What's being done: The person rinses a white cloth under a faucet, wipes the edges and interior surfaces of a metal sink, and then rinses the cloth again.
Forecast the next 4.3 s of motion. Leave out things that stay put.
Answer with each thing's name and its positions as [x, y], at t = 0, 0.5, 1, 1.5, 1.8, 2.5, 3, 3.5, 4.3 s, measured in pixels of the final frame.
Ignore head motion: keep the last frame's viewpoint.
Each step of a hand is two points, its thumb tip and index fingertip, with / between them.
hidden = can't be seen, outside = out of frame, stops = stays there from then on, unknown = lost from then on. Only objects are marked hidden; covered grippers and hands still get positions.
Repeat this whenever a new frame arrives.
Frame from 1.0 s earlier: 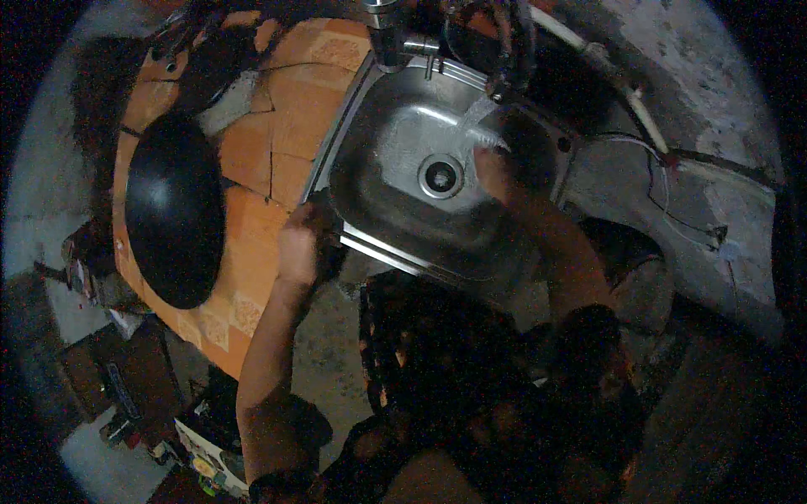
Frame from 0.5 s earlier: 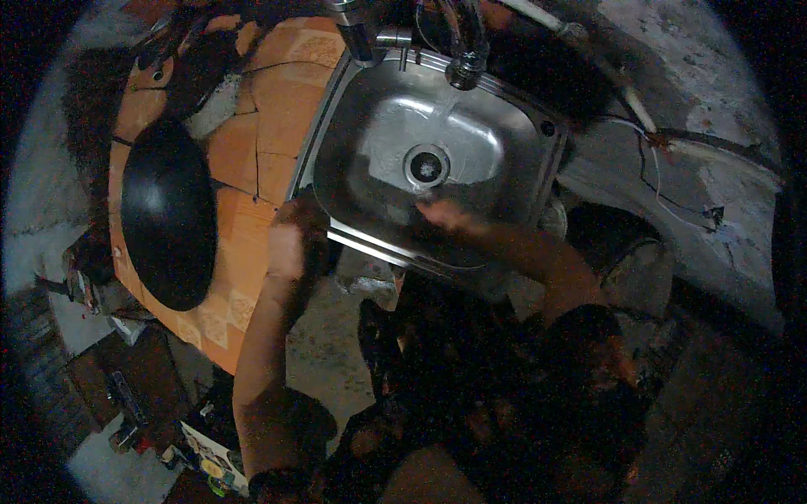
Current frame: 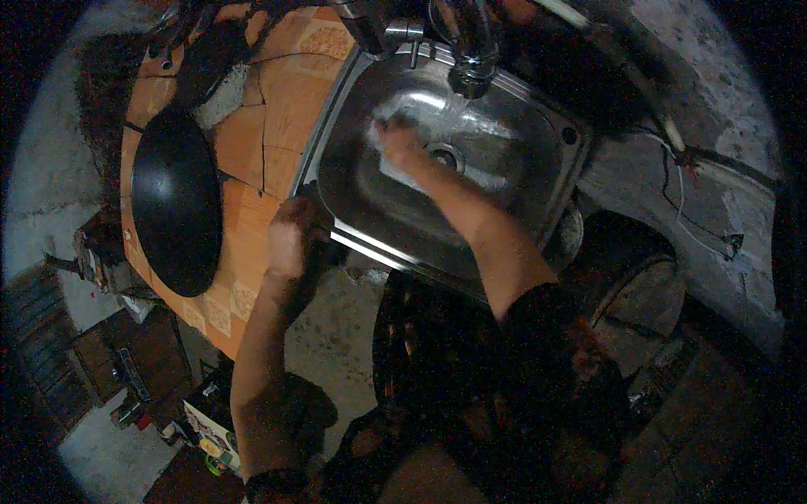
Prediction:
white cloth: [377, 129] [478, 119] [454, 118] [416, 119] [419, 124] [419, 113] [420, 128] [387, 139] [338, 168]
left hand: [316, 231]/[317, 214] [315, 223]/[316, 211] [413, 170]/[420, 166] [384, 110]/[399, 113] [389, 111]/[396, 108] [431, 102]/[424, 96] [421, 115]/[424, 113] [393, 119]/[422, 119] [331, 156]/[343, 143]
right hand: [381, 140]/[382, 127] [462, 129]/[466, 122] [419, 214]/[411, 202] [444, 110]/[418, 111] [462, 118]/[448, 115] [451, 90]/[432, 85] [464, 74]/[436, 77] [406, 111]/[410, 109] [457, 161]/[469, 148]

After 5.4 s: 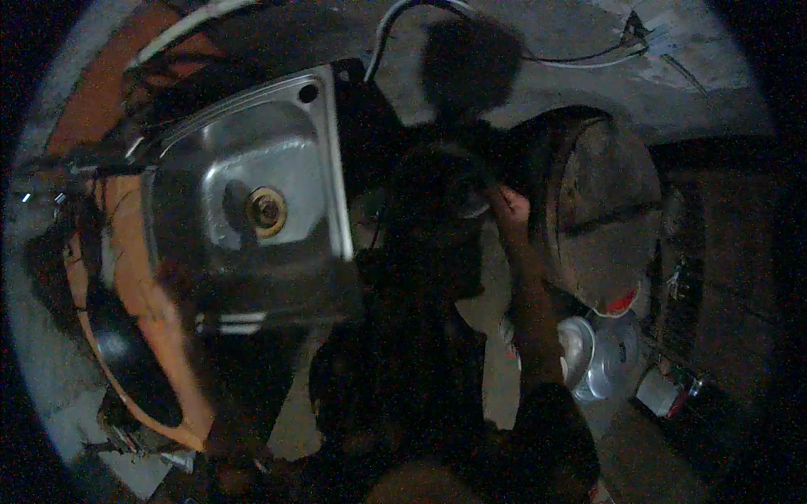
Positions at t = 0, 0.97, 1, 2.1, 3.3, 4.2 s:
white cloth: hidden [204, 256] [203, 263] [221, 251] [189, 282] outside
round metal sink strainer: hidden [486, 197] [484, 195] [283, 201] [283, 201] hidden
left hand: [164, 263]/[172, 266] [189, 250]/[197, 246] [189, 251]/[196, 247] [224, 242]/[218, 246] [165, 303]/[173, 294] outside
right hand: [494, 192]/[488, 192] [488, 201]/[483, 199] [483, 196]/[478, 197] [220, 231]/[219, 250] [212, 249]/[227, 259] outside

